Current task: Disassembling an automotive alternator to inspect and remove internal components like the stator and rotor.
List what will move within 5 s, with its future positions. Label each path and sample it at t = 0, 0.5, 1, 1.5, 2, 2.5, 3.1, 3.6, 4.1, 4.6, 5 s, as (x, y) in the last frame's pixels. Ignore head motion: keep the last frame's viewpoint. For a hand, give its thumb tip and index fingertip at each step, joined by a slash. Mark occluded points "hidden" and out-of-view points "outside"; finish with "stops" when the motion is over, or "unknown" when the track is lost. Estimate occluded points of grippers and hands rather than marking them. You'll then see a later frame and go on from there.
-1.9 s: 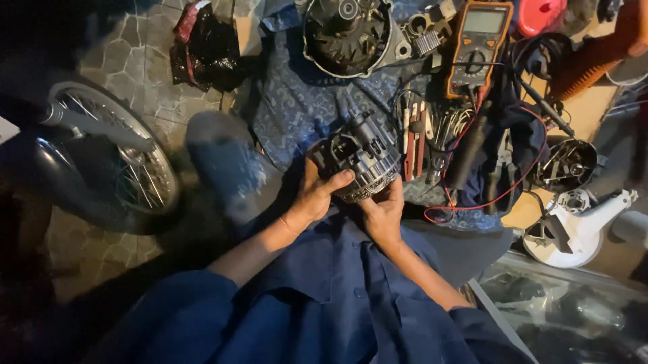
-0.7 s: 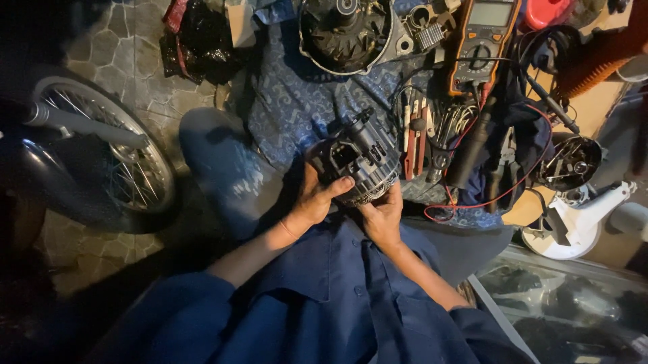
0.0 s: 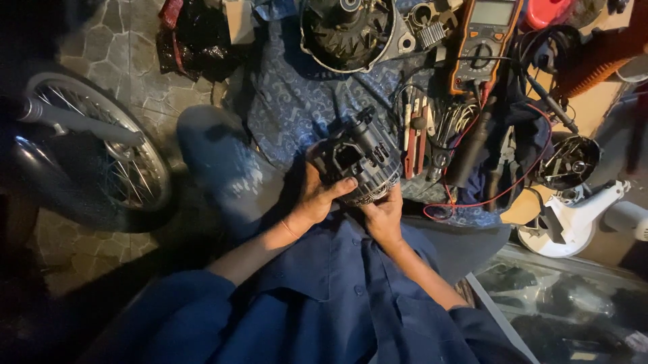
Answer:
left hand: (355, 182)/(333, 145) (355, 182)/(338, 146) (356, 181)/(339, 146) (355, 182)/(342, 148) (355, 181)/(343, 148) (356, 180)/(339, 146) (358, 183)/(341, 148) (358, 186)/(334, 143) (362, 183)/(325, 131) stops
right hand: (353, 195)/(375, 175) (355, 194)/(376, 174) (357, 194)/(379, 174) (357, 193)/(379, 175) (355, 191)/(376, 174) (356, 193)/(379, 170) (355, 192)/(378, 169) (357, 191)/(381, 168) (357, 187)/(381, 163) stops

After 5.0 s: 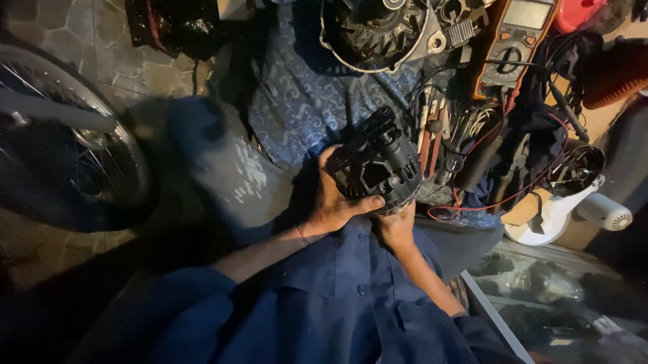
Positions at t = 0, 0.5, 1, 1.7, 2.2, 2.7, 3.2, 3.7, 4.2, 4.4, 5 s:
alternator rear housing with stator: (377, 165) (380, 169) (386, 172) (387, 170) (387, 165) (399, 168) (377, 165) (383, 172) (379, 164) (375, 161) (399, 172)
beige voltage regulator with finned heat sink: hidden hidden hidden hidden (384, 175) (397, 188) hidden hidden hidden hidden (395, 203)
left hand: (380, 204)/(342, 143) (370, 202)/(356, 157) (378, 201)/(357, 158) (377, 186)/(365, 155) (360, 154)/(384, 144) (366, 161)/(385, 151) (354, 173)/(351, 154) (378, 203)/(358, 158) (381, 207)/(342, 146) (384, 205)/(343, 141) (388, 186)/(375, 163)
right hand: (366, 198)/(400, 171) (367, 201)/(408, 173) (370, 197)/(405, 179) (361, 200)/(397, 171) (365, 190)/(397, 173) (381, 197)/(399, 183) (363, 196)/(366, 194) (370, 202)/(374, 210) (370, 200)/(370, 204) (368, 199)/(367, 200) (377, 210)/(388, 190)

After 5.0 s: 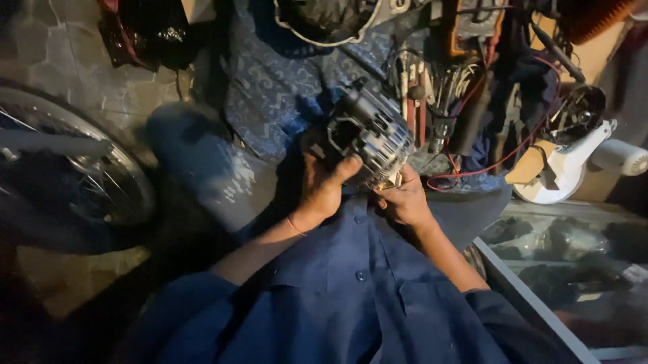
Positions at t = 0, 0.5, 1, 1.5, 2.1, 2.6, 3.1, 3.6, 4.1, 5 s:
alternator rear housing with stator: (366, 133) (362, 139) (345, 138) (316, 136) (332, 176) stops
beige voltage regulator with finned heat sink: (390, 180) (402, 182) (419, 185) (427, 179) (413, 181) (423, 192) (420, 184) (423, 199) (426, 193) (425, 198)
left hand: (364, 153)/(351, 136) (330, 139)/(336, 127) (290, 119)/(336, 113) (257, 143)/(322, 141) (387, 194)/(390, 172) (398, 192)/(395, 176) (389, 190)/(388, 178) (405, 200)/(398, 189) (425, 216)/(428, 201) (424, 213)/(445, 207)
right hand: (372, 190)/(381, 169) (399, 206)/(402, 166) (418, 211)/(421, 172) (420, 206)/(423, 168) (416, 207)/(414, 175) (414, 215)/(415, 167) (414, 198)/(418, 167) (424, 209)/(421, 190) (426, 185)/(421, 175) (424, 196)/(424, 190)

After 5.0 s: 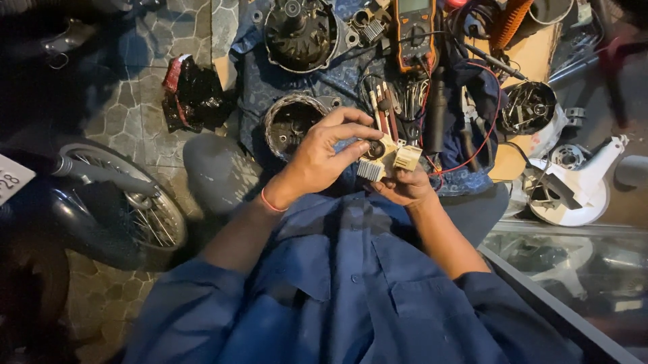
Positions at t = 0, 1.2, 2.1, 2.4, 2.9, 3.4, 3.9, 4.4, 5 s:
beige voltage regulator with finned heat sink: (386, 159) (382, 161) (385, 161) (385, 160) (383, 160) (380, 162) (375, 167) (380, 160) (377, 146)
left hand: (368, 146)/(381, 135) (373, 145)/(373, 134) (368, 151)/(372, 129) (367, 151)/(371, 130) (365, 151)/(371, 130) (370, 147)/(372, 132) (376, 151)/(371, 139) (364, 150)/(371, 133) (233, 113)/(252, 137)
right hand: (399, 175)/(398, 171) (391, 170)/(382, 161) (404, 166)/(389, 171) (402, 163)/(390, 173) (401, 168)/(382, 170) (397, 167)/(388, 168) (393, 176)/(380, 175) (403, 162)/(394, 168) (382, 158)/(368, 142)

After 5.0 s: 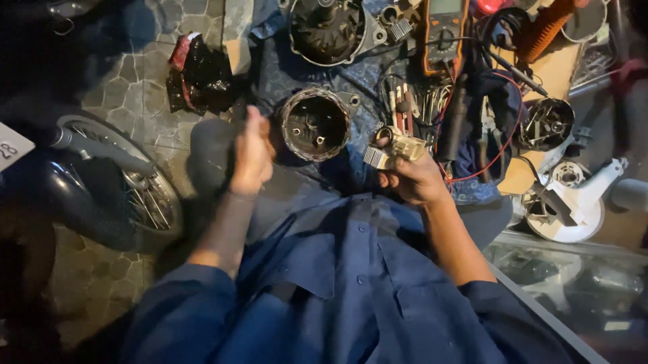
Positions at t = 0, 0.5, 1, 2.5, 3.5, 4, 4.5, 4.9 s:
alternator rear housing with stator: (315, 123) (322, 122) (356, 136) (359, 120) (373, 136) (377, 135) (382, 132) (384, 132)
beige voltage regulator with finned heat sink: (393, 150) (376, 138) (408, 156) hidden hidden hidden hidden hidden
left hand: (248, 103)/(265, 129) (285, 91)/(289, 100) (372, 155)/(328, 114) (372, 134)/(345, 122) (378, 147)/(335, 116) (390, 164)/(344, 124) (393, 161)/(352, 124) (395, 160)/(354, 123)
right hand: (398, 163)/(384, 145) (370, 149)/(368, 146) (401, 161)/(400, 159) (378, 153)/(380, 149) (389, 178)/(391, 161) (377, 178)/(378, 163) (377, 173)/(379, 163) (377, 173)/(378, 163)

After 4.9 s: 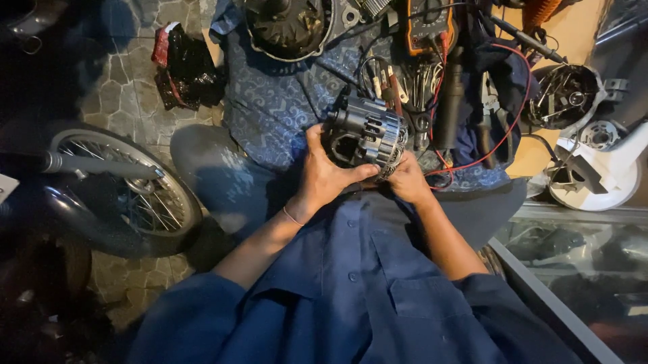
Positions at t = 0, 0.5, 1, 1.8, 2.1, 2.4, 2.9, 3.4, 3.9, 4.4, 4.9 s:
left hand: (379, 170)/(332, 127) (380, 171)/(330, 127) (379, 171)/(329, 127) (381, 172)/(327, 126) (381, 173)/(328, 127) (372, 180)/(314, 135) (362, 185)/(341, 155) (366, 185)/(341, 153) (369, 189)/(349, 144) (366, 186)/(307, 136) (369, 184)/(312, 134)
right hand: (369, 171)/(370, 159) (370, 172)/(370, 155) (370, 176)/(372, 166) (372, 174)/(369, 162) (378, 171)/(373, 158) (383, 169)/(377, 157) (381, 169)/(374, 154) (377, 167)/(369, 153) (371, 168)/(366, 151) (366, 168)/(364, 150) (368, 164)/(365, 147)

